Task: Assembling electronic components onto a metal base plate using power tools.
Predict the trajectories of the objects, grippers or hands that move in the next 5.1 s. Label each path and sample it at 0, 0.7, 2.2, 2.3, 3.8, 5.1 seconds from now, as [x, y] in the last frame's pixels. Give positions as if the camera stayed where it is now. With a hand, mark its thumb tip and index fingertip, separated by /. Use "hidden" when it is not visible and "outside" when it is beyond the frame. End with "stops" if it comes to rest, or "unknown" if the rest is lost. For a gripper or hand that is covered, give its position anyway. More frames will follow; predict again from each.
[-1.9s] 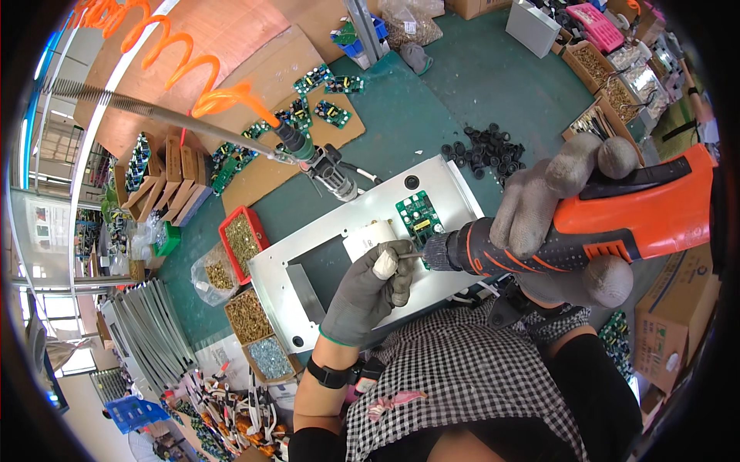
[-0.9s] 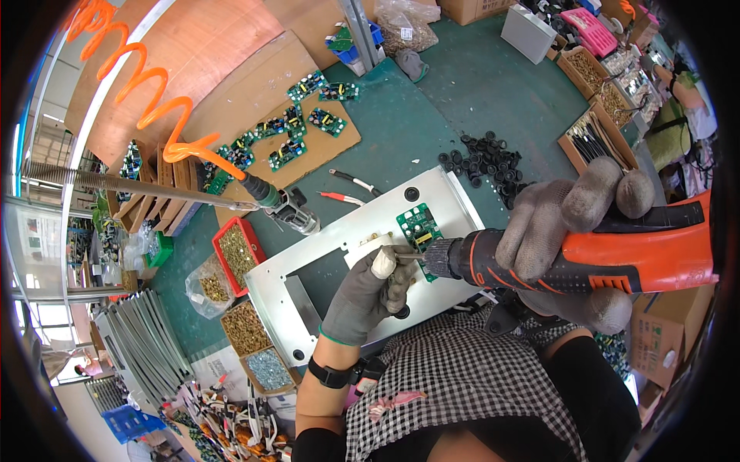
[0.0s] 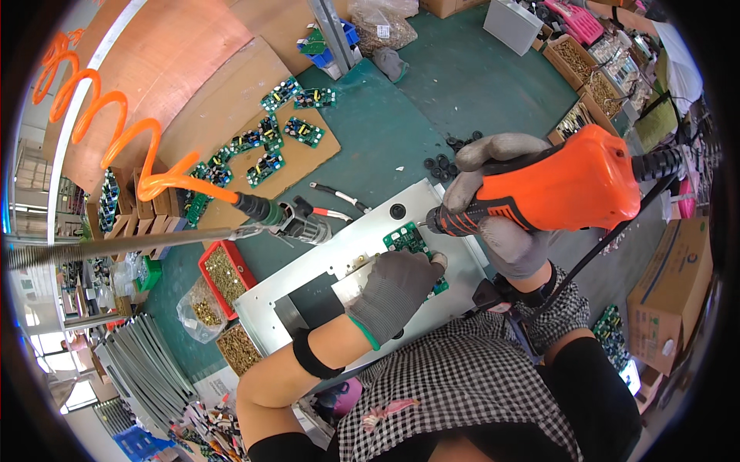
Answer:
orange electric screwdriver: [541, 194] [535, 194] [577, 245] [569, 250] [584, 344] [532, 329]
left hand: [418, 278]/[422, 267] [424, 288]/[428, 269] [304, 310]/[309, 298] [294, 311]/[301, 298] [436, 328]/[438, 310] [417, 310]/[407, 290]
right hand: [473, 222]/[496, 140] [465, 226]/[473, 152] [553, 262]/[561, 214] [543, 267]/[553, 226] [583, 369]/[615, 304] [488, 358]/[498, 286]

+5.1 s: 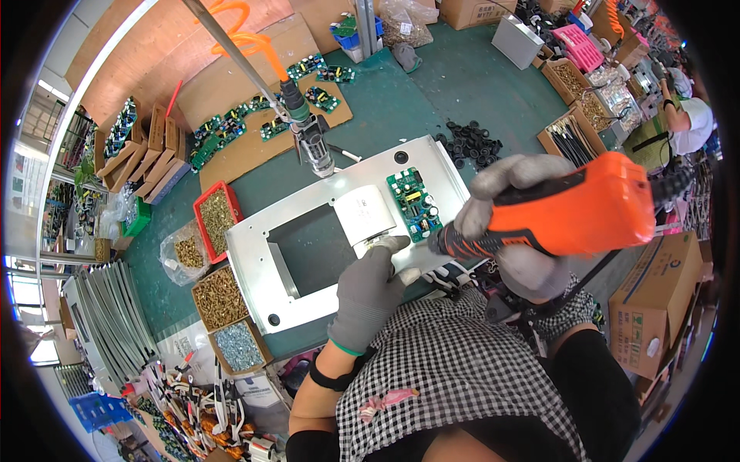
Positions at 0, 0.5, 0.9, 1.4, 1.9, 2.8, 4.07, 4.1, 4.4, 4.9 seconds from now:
orange electric screwdriver: [555, 217] [501, 187] [502, 200] [473, 233] [482, 205] [562, 238] [566, 248] [567, 248] [548, 184] [529, 187]
left hand: [413, 268]/[405, 245] [425, 268]/[413, 249] [426, 276]/[412, 245] [429, 275]/[416, 258] [380, 267]/[405, 254] [396, 273]/[415, 263] [397, 271]/[414, 269] [397, 272]/[415, 270] [402, 277]/[411, 269] [394, 267]/[404, 257]
right hand: [510, 261]/[516, 169] [446, 225]/[446, 166] [442, 237]/[440, 176] [428, 257]/[408, 217] [438, 239]/[426, 191] [507, 282]/[538, 194] [512, 295]/[543, 205] [511, 295]/[544, 207] [490, 212]/[505, 151] [477, 219]/[482, 164]

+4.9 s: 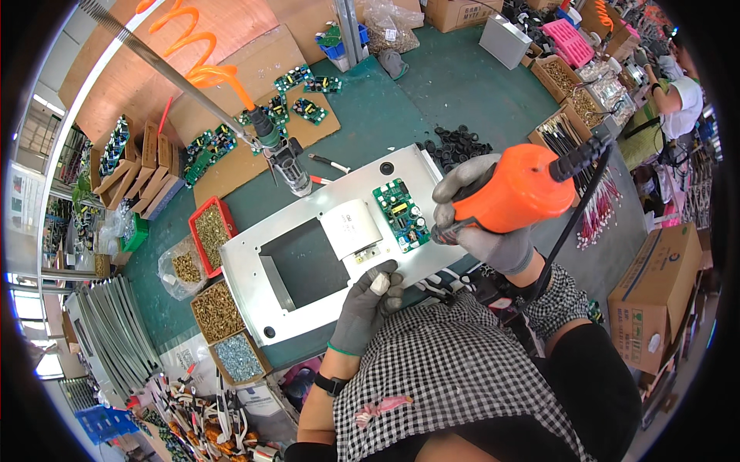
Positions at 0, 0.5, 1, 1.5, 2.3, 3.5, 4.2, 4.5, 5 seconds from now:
orange electric screwdriver: [509, 196] [484, 206] [527, 262] [515, 261] [408, 112] [438, 96] [493, 193] [493, 184] [492, 186]
left hand: [384, 277]/[395, 266] [389, 269]/[400, 261] [383, 270]/[399, 265] [381, 269]/[404, 269] [370, 279]/[394, 283] [205, 267]/[207, 255] [273, 343]/[286, 347] [351, 349]/[358, 347] [355, 304]/[357, 304]
right hand: [458, 230]/[459, 176] [439, 236]/[436, 197] [495, 308]/[508, 223] [490, 311]/[496, 218] [380, 143]/[379, 92] [424, 108]/[427, 60] [492, 198]/[490, 173] [499, 192]/[488, 181] [521, 54]/[523, 38]

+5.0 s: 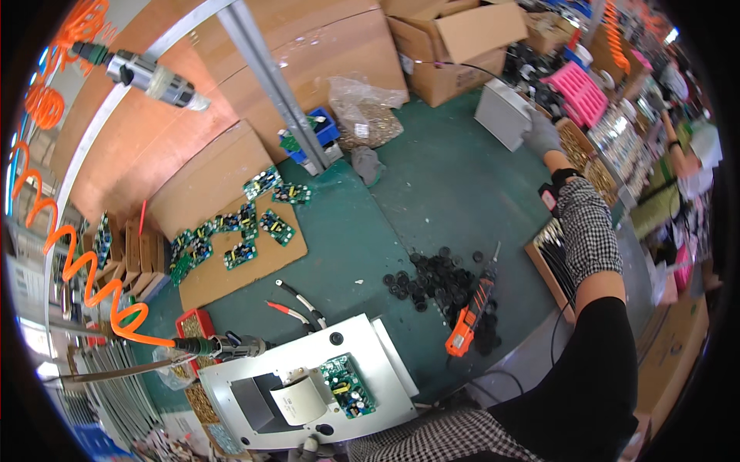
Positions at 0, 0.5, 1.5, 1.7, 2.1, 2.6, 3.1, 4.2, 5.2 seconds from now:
silver pneumatic screwdriver: [225, 346] [225, 346] [225, 346] [225, 346] [225, 346] [225, 346] [225, 346] [189, 431] [244, 443]
aluminium heat sink module: [504, 113] [497, 123] outside outside [296, 432] [292, 432] [281, 400] stops
left hand: [319, 424]/[323, 418] [313, 436]/[325, 440] outside outside/[311, 452] [320, 422]/[321, 408] [309, 428]/[315, 406] [322, 411]/[322, 399] [186, 365]/[181, 356] [164, 360]/[167, 350]
right hand: [526, 134]/[529, 111] [507, 133]/[516, 113] outside [260, 440]/[268, 434] [315, 393]/[296, 372] [316, 381]/[320, 373] [251, 428]/[260, 411] [180, 454]/[148, 408] [217, 458]/[206, 434]

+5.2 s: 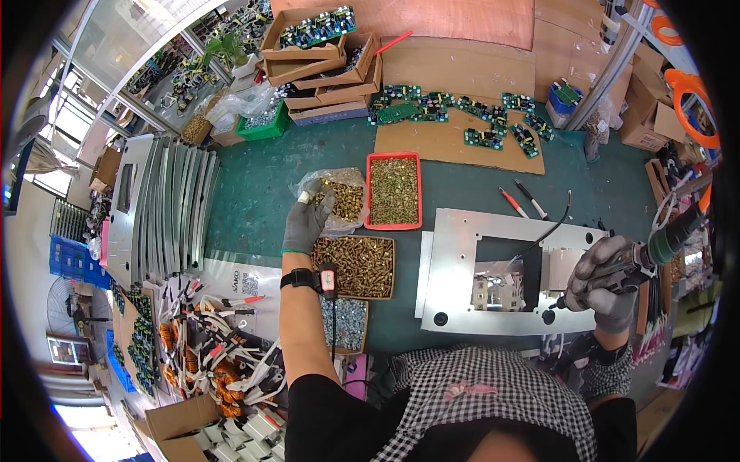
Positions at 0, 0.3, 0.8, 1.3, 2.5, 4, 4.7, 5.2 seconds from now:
silver pneumatic screwdriver: [619, 271] [622, 288] [637, 302] [653, 297] [645, 283] [612, 211] [596, 213] [609, 212]
aluminium heat sink module: [499, 285] [499, 285] [499, 285] [499, 285] [499, 285] [485, 277] [477, 281] [483, 277]
left hand: [307, 192]/[318, 183] [318, 194]/[321, 183] [373, 208]/[380, 190] [442, 270]/[449, 248] [484, 351]/[479, 345] [468, 324]/[467, 318] [468, 323]/[466, 318] [466, 330]/[463, 324]
right hand: [590, 296]/[601, 256] [589, 308]/[601, 272] [595, 329]/[607, 294] [609, 323]/[629, 276] [623, 303]/[633, 258] [580, 218]/[591, 191] [562, 224]/[568, 198] [573, 225]/[581, 194]

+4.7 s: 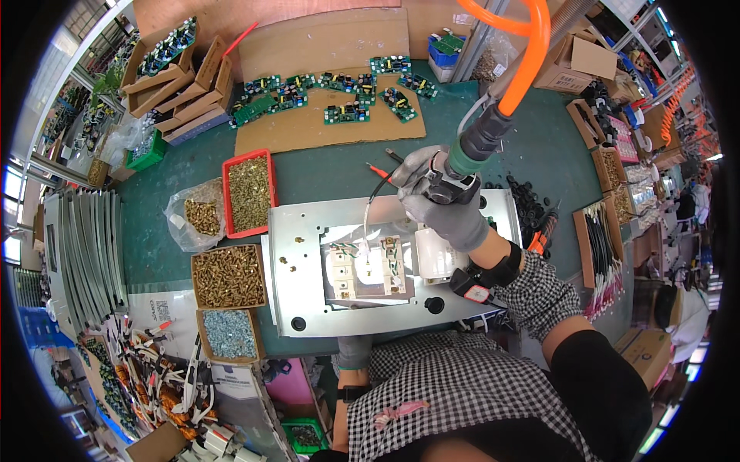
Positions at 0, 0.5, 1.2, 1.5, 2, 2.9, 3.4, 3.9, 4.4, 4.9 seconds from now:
silver pneumatic screwdriver: [453, 179] [465, 175] [476, 317] [432, 350] [369, 350] [348, 300] [347, 311] [358, 312] [331, 302] [337, 212]
aluminium heat sink module: [364, 267] [368, 262] [365, 261] [365, 261] [365, 261] [349, 244] [352, 240] [338, 273] stops
brass screw: [298, 239] [298, 239] [337, 285] [353, 302] [304, 343] [321, 313] [324, 312] stops
brass screw: [291, 268] [291, 268] [291, 268] [291, 268] [291, 268] [291, 268] [291, 268] [300, 273] [311, 280] [263, 255]
left hand: [365, 313]/[361, 308] [359, 323]/[355, 316] [322, 267]/[326, 251] [329, 313]/[346, 293] [338, 338]/[370, 332] [338, 295]/[346, 288] [341, 318]/[347, 310] [296, 267]/[295, 256] [293, 277]/[312, 278] [291, 261]/[285, 250]
right hand: [408, 201]/[407, 167] [413, 202]/[415, 160] [461, 346]/[461, 267] [420, 375]/[416, 306] [339, 358]/[323, 330] [321, 311]/[305, 290] [316, 328]/[300, 301] [324, 326]/[322, 260] [320, 328]/[297, 252] [290, 231]/[286, 182]

